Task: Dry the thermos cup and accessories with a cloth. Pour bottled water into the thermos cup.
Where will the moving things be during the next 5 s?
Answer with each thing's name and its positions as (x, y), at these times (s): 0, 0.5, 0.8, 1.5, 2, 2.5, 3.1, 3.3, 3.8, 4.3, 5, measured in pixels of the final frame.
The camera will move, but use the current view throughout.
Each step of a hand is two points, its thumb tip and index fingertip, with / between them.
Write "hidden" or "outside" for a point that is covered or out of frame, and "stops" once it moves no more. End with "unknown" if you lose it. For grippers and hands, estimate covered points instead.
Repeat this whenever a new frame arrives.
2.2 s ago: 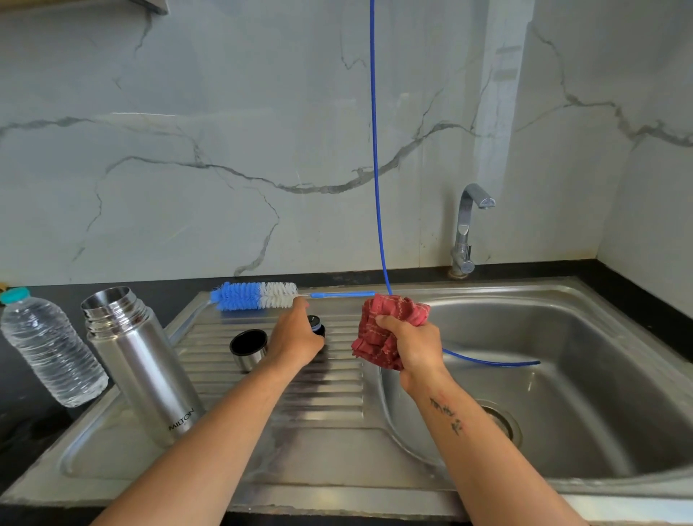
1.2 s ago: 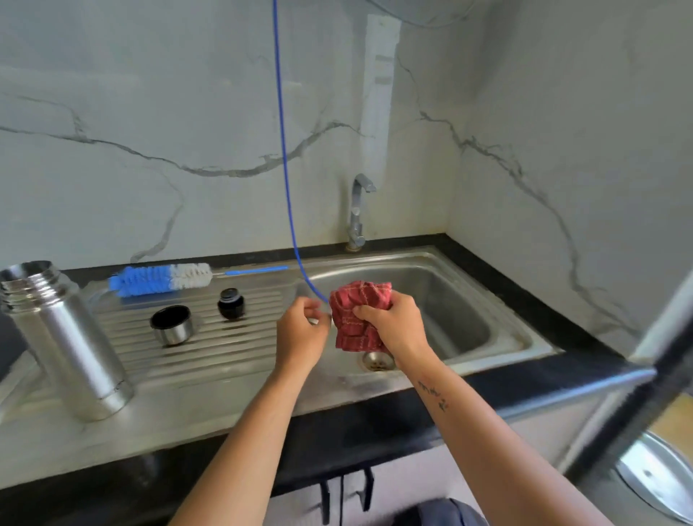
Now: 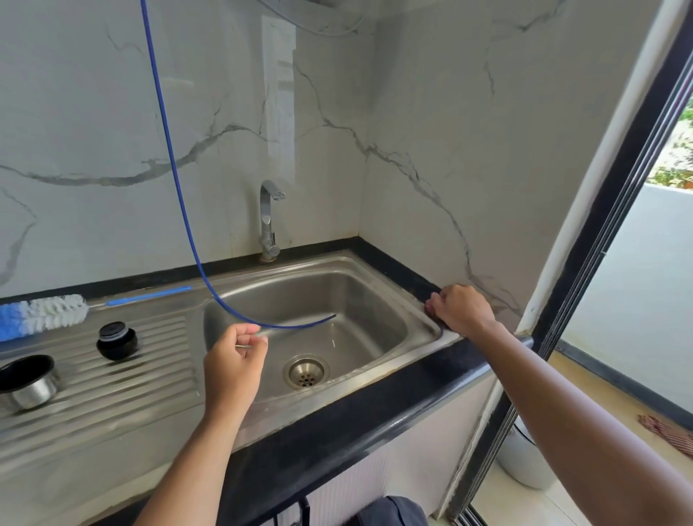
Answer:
clear plastic water bottle: outside outside outside outside outside outside (196, 325) (210, 325) (223, 317) (213, 321) (207, 326)
teal bottle cap: outside outside outside outside outside outside (176, 263) (176, 256) (177, 259) (178, 261) (121, 281)
left hand: (259, 340)/(258, 333) (265, 349)/(265, 343) (137, 370)/(133, 364) outside outside outside (220, 286)/(181, 271) (193, 246)/(198, 246) (210, 252)/(212, 251) (210, 254)/(184, 257) (148, 285)/(128, 272)
right hand: (435, 295)/(444, 315) (378, 313)/(376, 313) (181, 367)/(178, 372) (5, 409)/(1, 429) (5, 412)/outside outside (183, 366)/(181, 330) (194, 355)/(197, 323) (200, 337)/(212, 312) (194, 346)/(207, 318) (188, 355)/(201, 325)

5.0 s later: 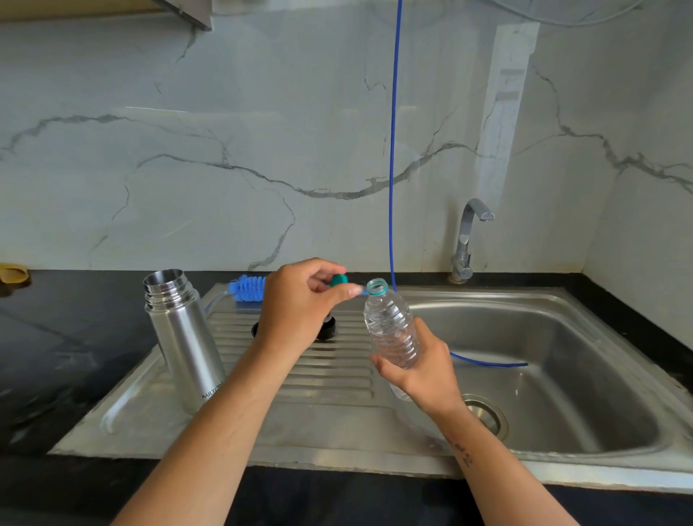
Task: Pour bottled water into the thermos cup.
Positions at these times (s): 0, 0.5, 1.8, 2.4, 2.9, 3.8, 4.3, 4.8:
clear plastic water bottle: (393, 337) (401, 336) (400, 337) (487, 287) (505, 303) (490, 315) (491, 312) (494, 310)
teal bottle cap: (339, 281) (313, 364) (316, 376) stops
steel thermos flask: (185, 342) (185, 342) (185, 342) (392, 271) (432, 324) (429, 343) stops
left hand: (357, 289)/(345, 274) (327, 367)/(319, 350) (219, 336)/(175, 328) (424, 286)/(386, 266) (455, 338)/(426, 319) (449, 360)/(424, 330) stops
right hand: (373, 360)/(389, 335) (378, 353)/(395, 331) (375, 353)/(395, 330) (462, 300)/(480, 275) (489, 320)/(502, 296) (489, 338)/(489, 300) (492, 334)/(493, 295) (496, 333)/(495, 293)

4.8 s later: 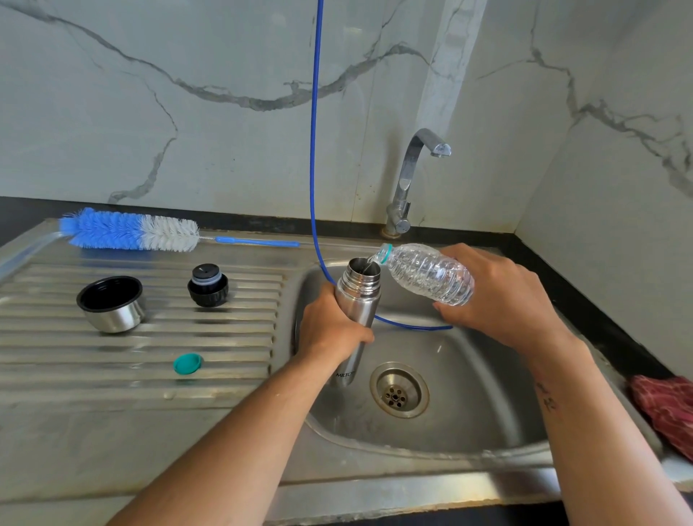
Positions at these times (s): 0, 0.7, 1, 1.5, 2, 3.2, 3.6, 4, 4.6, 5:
clear plastic water bottle: (435, 275) (439, 274) (439, 274) (441, 272) (444, 271) (450, 264) (451, 263) (452, 262) stops
right hand: (435, 303)/(439, 253) (441, 299)/(450, 251) (443, 300)/(451, 253) (445, 297)/(451, 252) (449, 292)/(454, 250) (458, 282)/(463, 245) (459, 281)/(465, 243) (461, 279)/(466, 242) (466, 276)/(468, 239) (468, 273)/(470, 238)

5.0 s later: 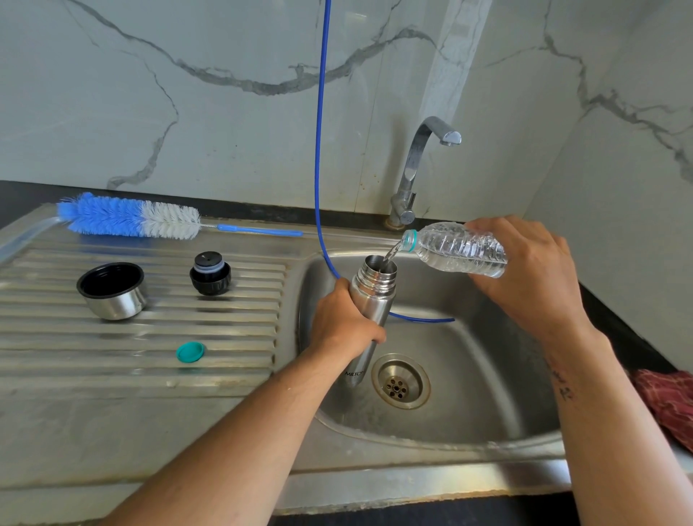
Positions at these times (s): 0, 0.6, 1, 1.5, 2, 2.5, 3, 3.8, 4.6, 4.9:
right hand: (475, 265)/(479, 228) (479, 260)/(480, 227) (482, 261)/(483, 224) (489, 261)/(484, 223) (490, 260)/(484, 223) (495, 261)/(485, 221) (498, 261)/(486, 219) (504, 260)/(488, 218) (508, 259)/(490, 216) (503, 255)/(487, 215)

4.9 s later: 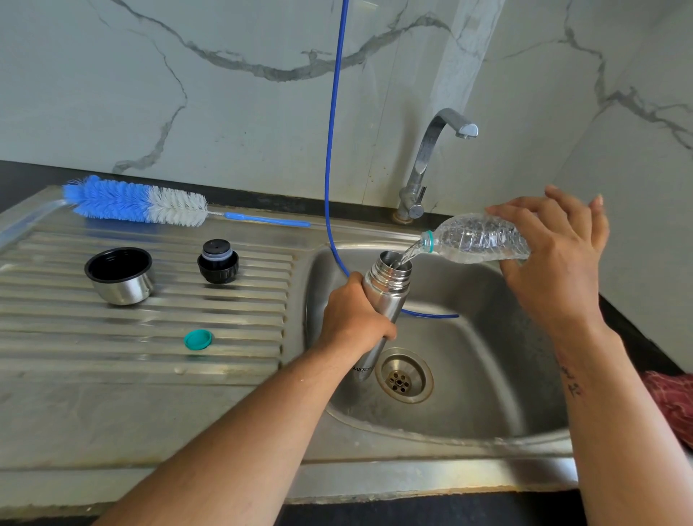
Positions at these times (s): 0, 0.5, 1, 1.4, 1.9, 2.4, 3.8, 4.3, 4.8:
clear plastic water bottle: (483, 239) (486, 238) (479, 240) (482, 238) (473, 229) (463, 220) (473, 223) (474, 250) (407, 252)
steel thermos flask: (380, 311) (382, 313) (385, 312) (386, 313) (388, 312) (389, 310) (383, 295) (376, 262) (221, 182)
left hand: (398, 336)/(374, 294) (399, 338)/(375, 294) (400, 336)/(378, 294) (401, 338)/(379, 296) (402, 339)/(380, 294) (400, 336)/(380, 292) (400, 316)/(375, 277) (399, 280)/(372, 242) (253, 207)/(208, 153)
right hand: (516, 252)/(501, 210) (523, 251)/(504, 208) (517, 251)/(490, 208) (524, 250)/(492, 208) (516, 236)/(478, 195) (504, 217)/(455, 187) (458, 252)/(483, 207) (442, 261)/(475, 241) (375, 262)/(403, 247)

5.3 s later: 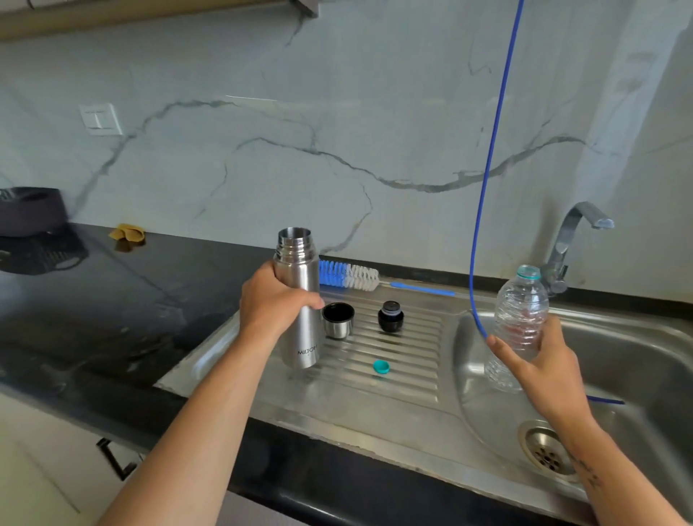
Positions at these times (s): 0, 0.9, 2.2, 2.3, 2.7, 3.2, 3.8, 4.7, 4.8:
clear plastic water bottle: (516, 329) (507, 336) (492, 331) (490, 329) (493, 329) (500, 324) (502, 323) (489, 358) (469, 352)
teal bottle cap: (381, 367) (381, 367) (468, 272) hidden hidden hidden hidden (468, 279) (449, 271)
left hand: (323, 304)/(299, 275) (325, 310)/(287, 288) (463, 264)/(465, 256) (482, 264)/(481, 257) (494, 278)/(486, 278) (499, 268)/(492, 267) (507, 270)/(502, 267) (493, 288)/(471, 282) (476, 310)/(448, 291)
right hand: (491, 340)/(519, 321) (483, 348)/(511, 327) (474, 353)/(498, 331) (473, 353)/(496, 330) (477, 351)/(497, 324) (484, 345)/(505, 311) (483, 346)/(502, 321) (461, 359)/(463, 342) (442, 356)/(446, 327)

